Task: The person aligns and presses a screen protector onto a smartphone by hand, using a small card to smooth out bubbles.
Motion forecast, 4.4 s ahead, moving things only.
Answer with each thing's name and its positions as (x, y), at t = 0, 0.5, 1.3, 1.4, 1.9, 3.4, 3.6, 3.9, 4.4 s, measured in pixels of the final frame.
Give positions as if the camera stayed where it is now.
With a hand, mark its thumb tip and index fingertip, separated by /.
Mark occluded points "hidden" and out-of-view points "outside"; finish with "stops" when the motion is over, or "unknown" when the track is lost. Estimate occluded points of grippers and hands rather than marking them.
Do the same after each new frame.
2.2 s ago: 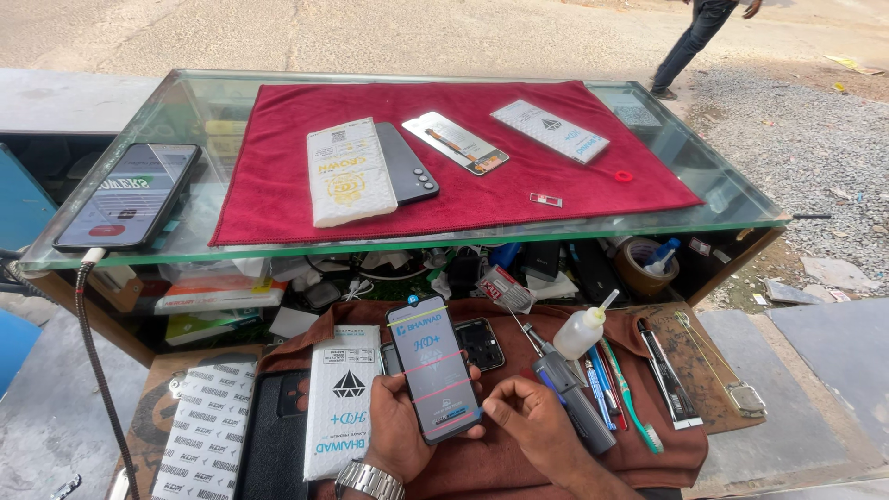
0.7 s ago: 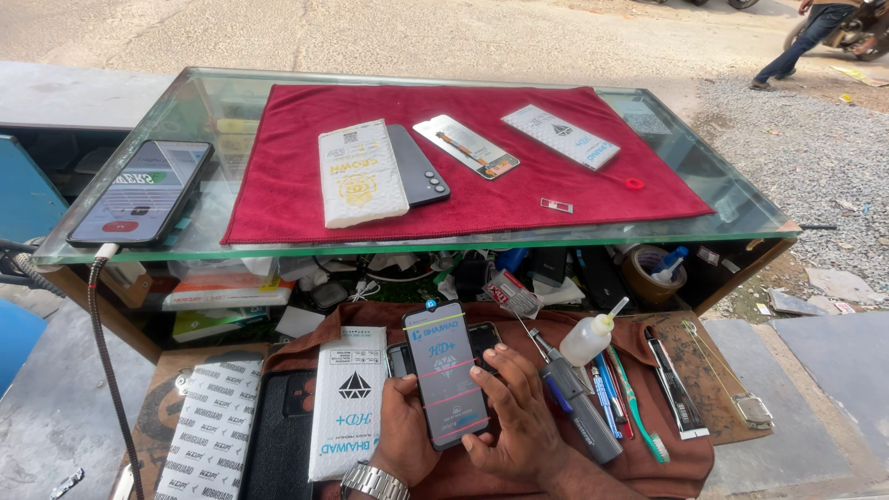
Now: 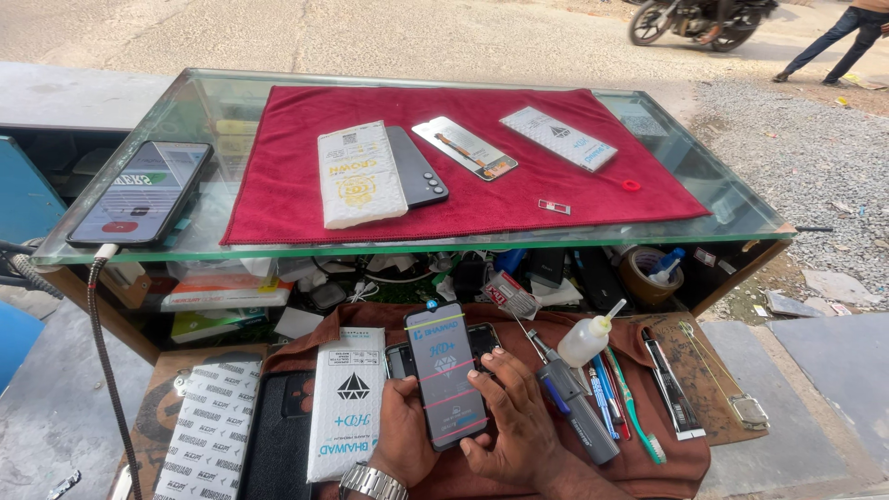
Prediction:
left hand: (409, 372)/(459, 367) (404, 363)/(457, 361) (398, 360)/(457, 364) (401, 360)/(460, 366) (409, 363)/(462, 365) (419, 390)/(454, 370) (419, 389)/(454, 369) (417, 389)/(454, 368) (400, 369)/(454, 370)
right hand: (463, 436)/(476, 374) (434, 401)/(446, 330) (449, 453)/(465, 383) (451, 445)/(467, 376) (436, 419)/(447, 347) (465, 439)/(471, 389) (455, 453)/(454, 397) (457, 451)/(456, 396) (461, 446)/(462, 397)

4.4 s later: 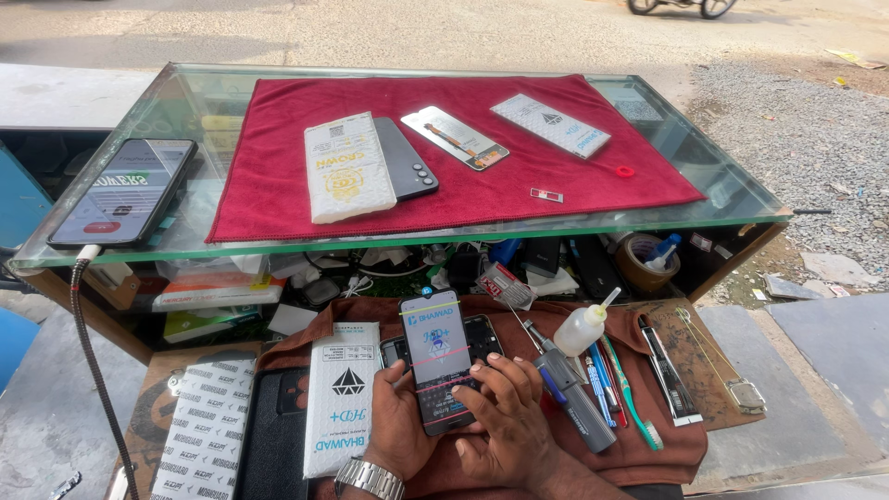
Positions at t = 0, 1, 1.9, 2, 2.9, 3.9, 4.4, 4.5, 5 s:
right hand: (456, 438)/(456, 390) (468, 432)/(468, 384) (476, 427)/(476, 382) (475, 431)/(477, 386) (469, 440)/(474, 392) (458, 447)/(456, 391) (456, 452)/(453, 397) (455, 453)/(456, 397) (451, 459)/(448, 404)

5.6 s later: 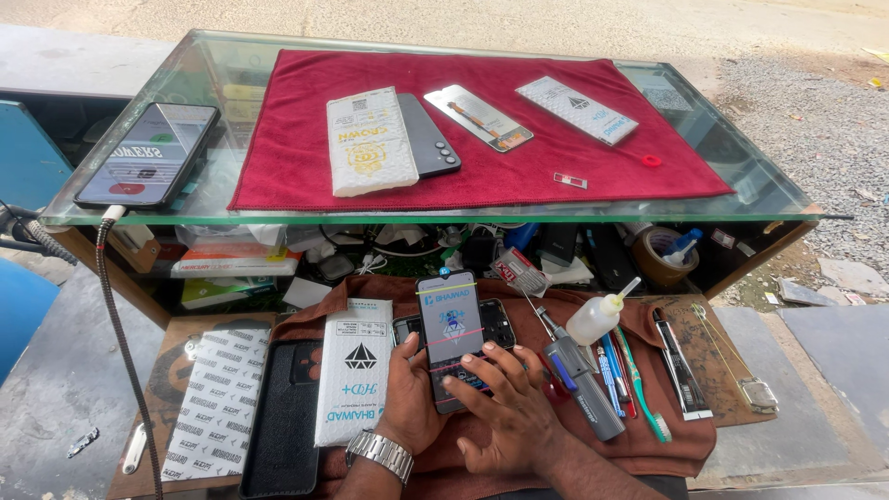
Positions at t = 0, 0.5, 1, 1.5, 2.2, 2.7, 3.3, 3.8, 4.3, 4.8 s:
right hand: (456, 437)/(452, 384) (458, 438)/(455, 391) (458, 439)/(454, 389) (462, 436)/(463, 390) (472, 432)/(472, 384) (478, 427)/(479, 379) (484, 420)/(489, 376) (482, 426)/(484, 388) (476, 434)/(475, 389) (472, 441)/(469, 388)

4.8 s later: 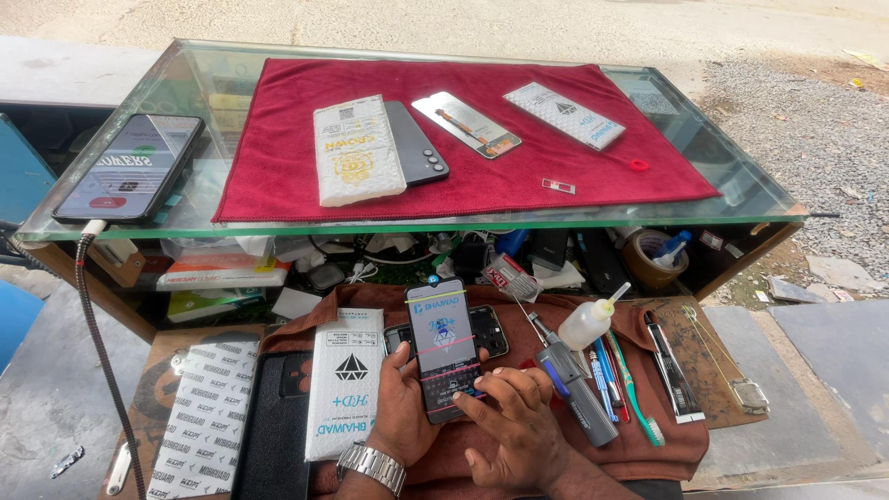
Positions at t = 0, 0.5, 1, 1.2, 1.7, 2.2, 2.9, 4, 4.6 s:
left hand: (401, 341)/(464, 340) (402, 341)/(466, 340) (403, 341)/(466, 341) (402, 342)/(464, 340) (402, 342)/(465, 339) (412, 355)/(467, 343) (408, 352)/(466, 344) (406, 349)/(465, 343) (404, 345)/(462, 345)
right hand: (464, 450)/(460, 397) (460, 453)/(459, 400) (461, 450)/(456, 399) (481, 423)/(487, 380) (480, 431)/(479, 387) (478, 433)/(478, 388) (479, 432)/(478, 389) (479, 431)/(479, 389) (480, 423)/(490, 366)

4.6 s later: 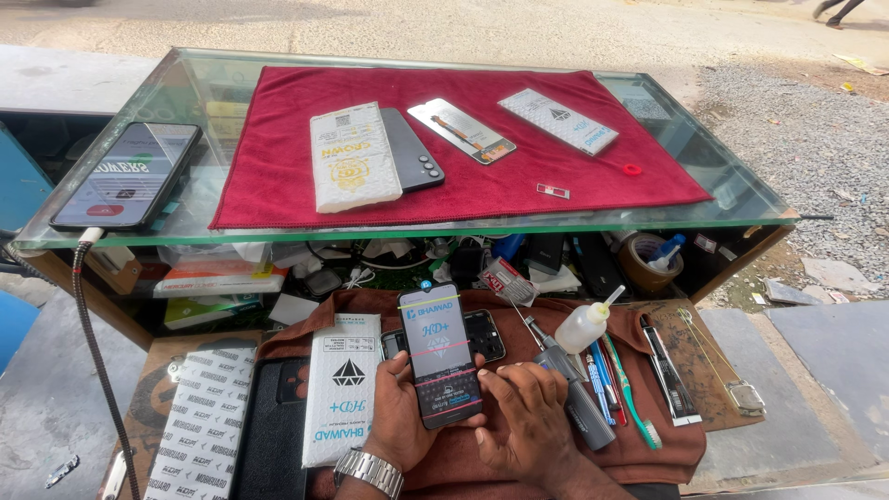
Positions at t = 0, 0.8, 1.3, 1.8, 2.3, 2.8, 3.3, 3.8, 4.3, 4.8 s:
smartphone with printed screen film and rubber bands: (442, 357) (445, 358) (444, 358) (442, 356) (442, 358) (443, 359) (442, 359) (442, 361) (442, 359) (463, 369)
left hand: (400, 350)/(458, 349) (425, 366)/(465, 359) (407, 345)/(464, 351) (379, 344)/(457, 343) (382, 341)/(462, 347) (383, 344)/(460, 347) (381, 344)/(460, 346) (386, 344)/(462, 351) (385, 343)/(461, 350) (418, 354)/(472, 359)
right hand: (476, 429)/(485, 371) (474, 417)/(490, 359) (471, 424)/(482, 369) (458, 473)/(453, 421) (463, 440)/(454, 390) (461, 444)/(461, 388) (460, 467)/(459, 419) (460, 448)/(455, 396) (458, 454)/(463, 404) (471, 428)/(482, 365)

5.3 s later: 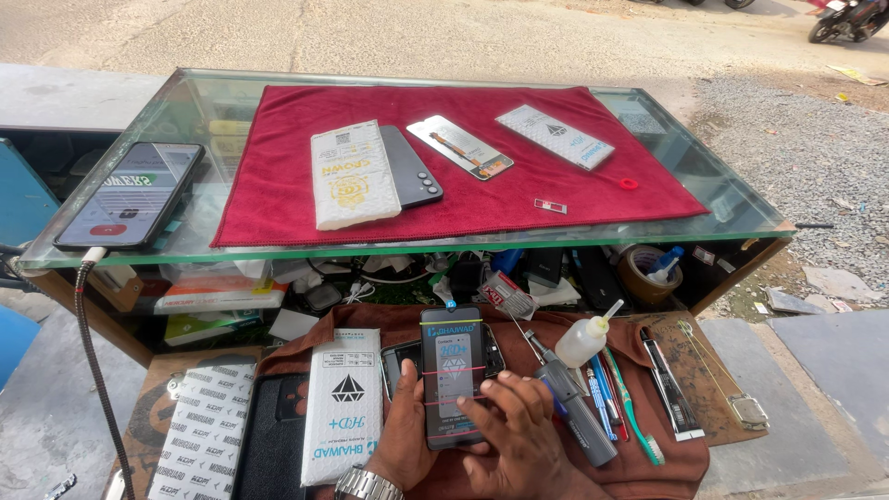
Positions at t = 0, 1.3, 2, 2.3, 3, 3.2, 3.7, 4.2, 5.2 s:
left hand: (400, 365)/(461, 374) (403, 363)/(468, 375) (414, 365)/(475, 379) (410, 366)/(467, 377) (408, 363)/(476, 375) (407, 362)/(475, 375) (404, 360)/(470, 374) (436, 383)/(475, 381) (415, 371)/(463, 369)
right hand: (463, 458)/(465, 398) (470, 440)/(482, 376) (473, 434)/(494, 366) (466, 447)/(473, 392) (477, 412)/(498, 352) (473, 434)/(495, 373) (473, 431)/(491, 378) (472, 432)/(492, 378) (457, 472)/(462, 432)

